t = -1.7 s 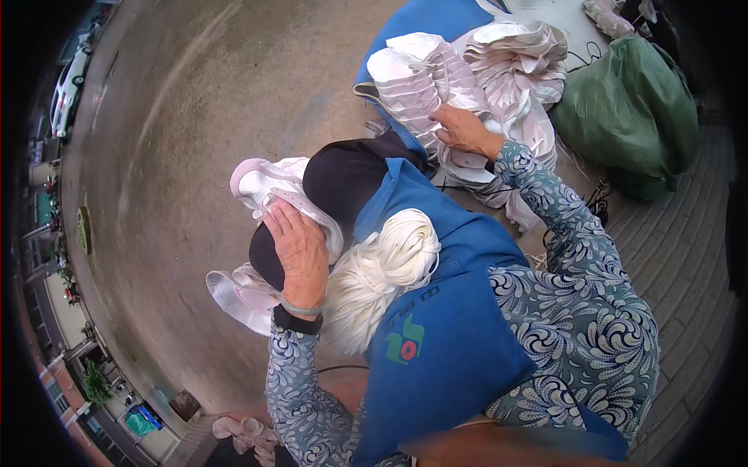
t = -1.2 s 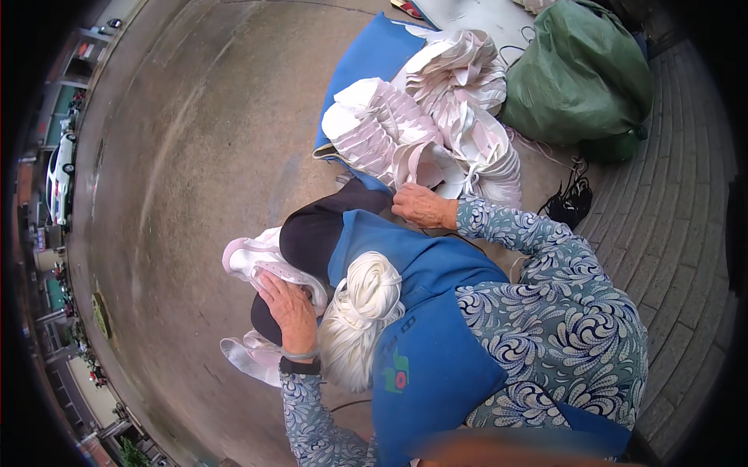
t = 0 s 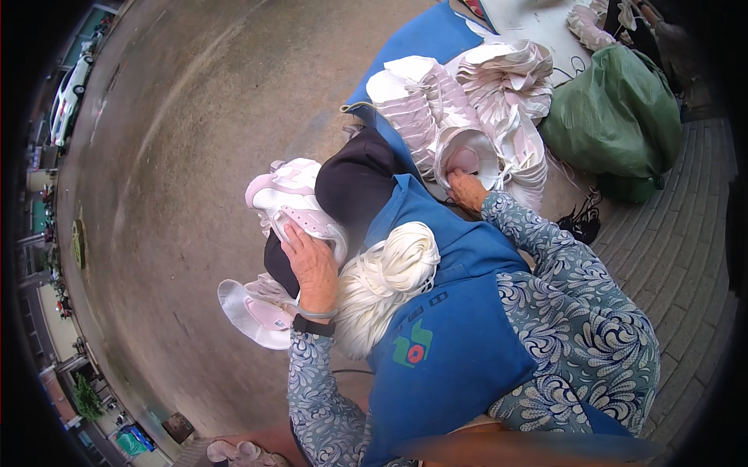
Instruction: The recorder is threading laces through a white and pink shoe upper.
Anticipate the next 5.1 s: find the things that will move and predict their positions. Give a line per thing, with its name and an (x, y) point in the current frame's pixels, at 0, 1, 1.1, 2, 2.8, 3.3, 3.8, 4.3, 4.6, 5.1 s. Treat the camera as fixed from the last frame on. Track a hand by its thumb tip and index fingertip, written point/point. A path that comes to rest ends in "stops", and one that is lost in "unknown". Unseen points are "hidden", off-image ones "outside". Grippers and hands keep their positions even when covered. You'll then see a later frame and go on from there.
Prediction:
white and pink shoe upper: (294, 208) (297, 216) (298, 217) (298, 215) (297, 213) (295, 214) (302, 218) (313, 215) (309, 213) (313, 221)
short stack of nested shoe uppers: (467, 158) (470, 155) (491, 151) (514, 138) (498, 138) stops
tall stack of nested shoe uppers: (406, 117) (406, 117) (406, 117) (406, 117) (424, 119) (408, 128) (366, 169) stops
left hand: (323, 245)/(306, 232) (327, 249)/(307, 235) (326, 249)/(305, 235) (327, 254)/(306, 240) (332, 251)/(313, 241) (329, 247)/(310, 223) (322, 241)/(304, 219) (329, 246)/(318, 242) (341, 237)/(351, 248) (348, 240)/(355, 257)
right hand: (449, 196)/(454, 181) (458, 190)/(459, 178) (477, 165)/(486, 160) (485, 143)/(505, 144) (423, 114)/(435, 98) (400, 100)/(404, 93) (337, 220)/(321, 202) (346, 210)/(337, 194) (344, 209)/(333, 195) (421, 397)/(414, 406)

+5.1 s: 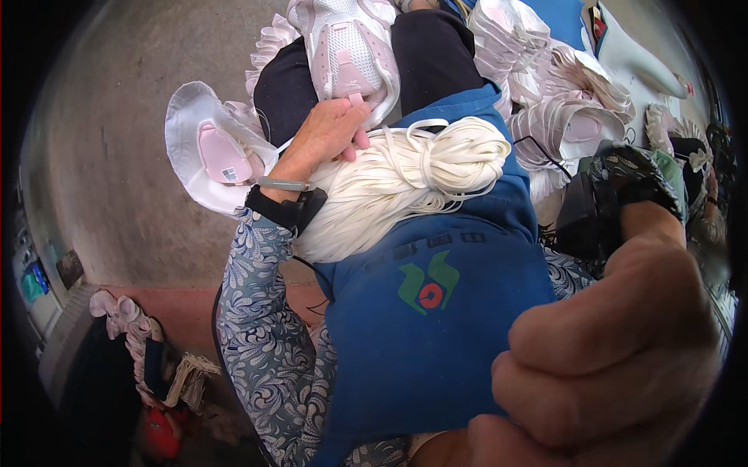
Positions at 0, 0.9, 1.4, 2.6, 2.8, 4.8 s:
left hand: (375, 107)/(366, 134) (371, 102)/(375, 120) (370, 104)/(371, 123) (471, 379)/(482, 344) outside (492, 160)/(492, 140)
right hand: (539, 407)/(513, 421) (595, 419)/(583, 433) (584, 416)/(574, 429) (493, 146)/(490, 134) (497, 150)/(493, 138) unknown

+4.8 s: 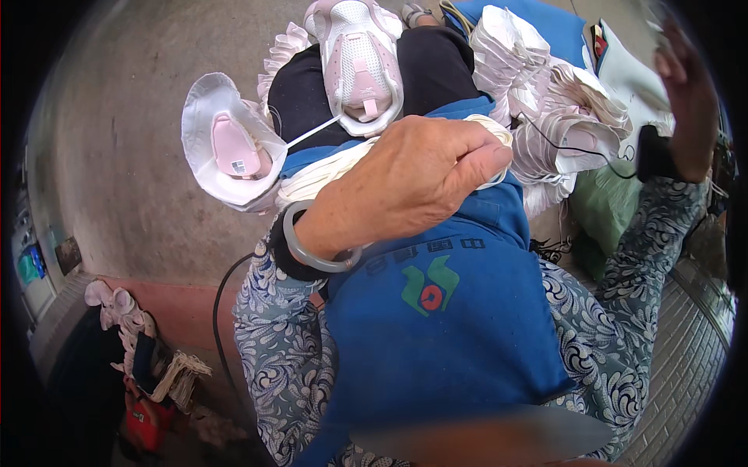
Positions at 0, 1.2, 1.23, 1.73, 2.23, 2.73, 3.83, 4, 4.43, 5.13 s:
white shoelace: (505, 146) (384, 113) (382, 114) (362, 134) (361, 146) (392, 116) stops
left hand: (492, 152)/(493, 139) (330, 90)/(357, 94) (342, 90)/(368, 96) (330, 107)/(364, 97) (300, 77)/(325, 68) (303, 92)/(311, 78) (364, 39)/(357, 34) stops
right hand: (648, 28)/(615, 5) (448, 41)/(451, 59) (423, 51)/(428, 75) (359, 103)/(356, 109) (365, 91)/(371, 124) (402, 52)/(405, 46) (387, 37)/(384, 29) stops

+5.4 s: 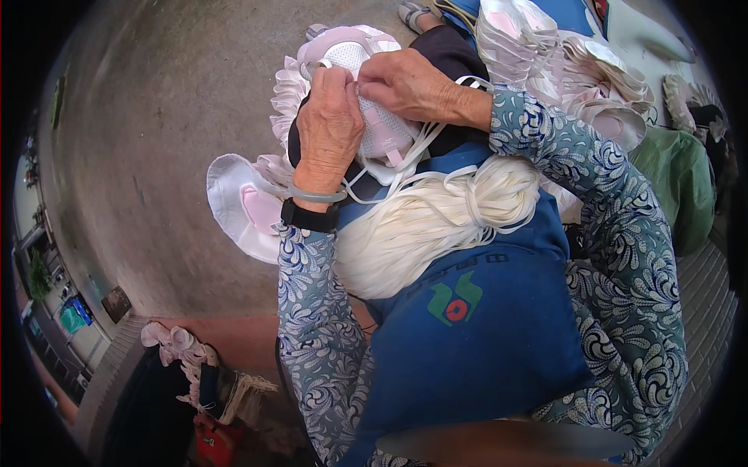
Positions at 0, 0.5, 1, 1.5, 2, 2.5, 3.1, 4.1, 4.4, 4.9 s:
right hand: (366, 88)/(372, 83) (375, 76)/(380, 70) (376, 76)/(380, 70) (376, 79)/(377, 70) (378, 78)/(379, 69) (384, 80)/(383, 71) (383, 88)/(382, 81) (385, 96)/(386, 88) (380, 87)/(380, 78) (373, 90)/(367, 76)

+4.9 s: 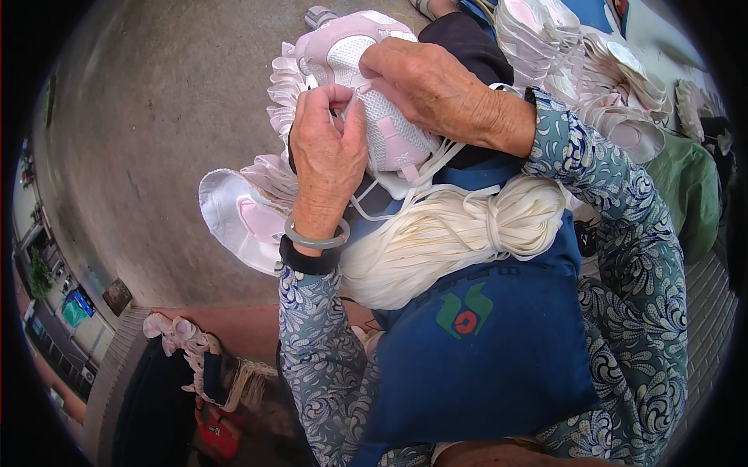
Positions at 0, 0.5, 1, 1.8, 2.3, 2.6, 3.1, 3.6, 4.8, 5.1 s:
white and pink shoe upper: (376, 103) (376, 98) (377, 102) (373, 104) (310, 122) stops
white shoelace: (425, 173) (426, 173) (429, 172) (427, 178) (424, 173) (347, 222) (338, 158) (329, 175) (194, 306) (286, 171)
left hand: (359, 106)/(347, 96) (357, 100)/(353, 93) (346, 107)/(339, 106) (322, 115)/(318, 116) (269, 133)/(282, 113) (262, 224)/(261, 179) (321, 187)/(331, 167) (339, 176)/(353, 126) (144, 400)/(136, 380) (316, 176)/(332, 135)
right hand: (379, 84)/(372, 68) (409, 80)/(399, 59) (409, 66)/(402, 49) (385, 83)/(370, 67) (376, 276)/(401, 264) (336, 185)/(340, 207) (355, 166)/(325, 162) (327, 168)/(314, 152) (410, 59)/(393, 48) (379, 230)/(312, 178)

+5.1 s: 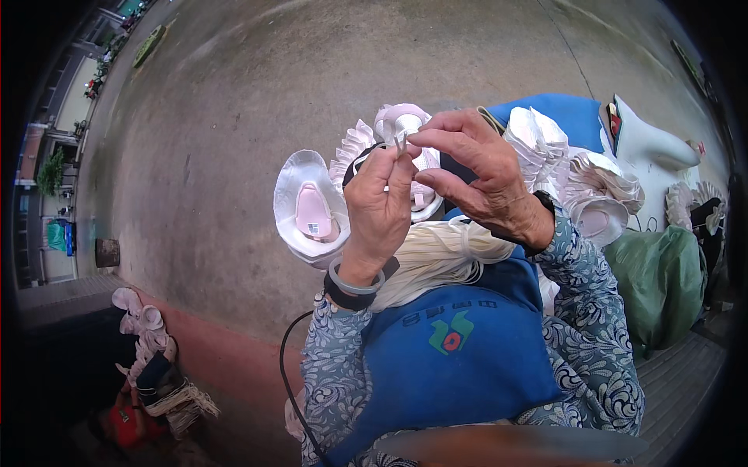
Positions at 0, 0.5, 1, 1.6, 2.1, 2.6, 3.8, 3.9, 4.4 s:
white and pink shoe upper: (409, 134) (409, 134) (409, 134) (409, 134) (416, 167) stops
white shoelace: (400, 147) (419, 169) (406, 156) (415, 158) stops
left hand: (406, 157)/(414, 150) (414, 174)/(416, 169) (155, 279)/(156, 263) (382, 164)/(379, 172) (397, 179)/(387, 186) (383, 150)/(379, 144) (394, 163)/(388, 163) (394, 163)/(388, 164) (400, 155)/(392, 159)
right hand: (427, 178)/(419, 141) (438, 147)/(423, 147) (678, 117)/(675, 100) (446, 158)/(447, 153) (447, 161)/(450, 160) (446, 143)/(448, 143) (436, 154)/(437, 154) stops

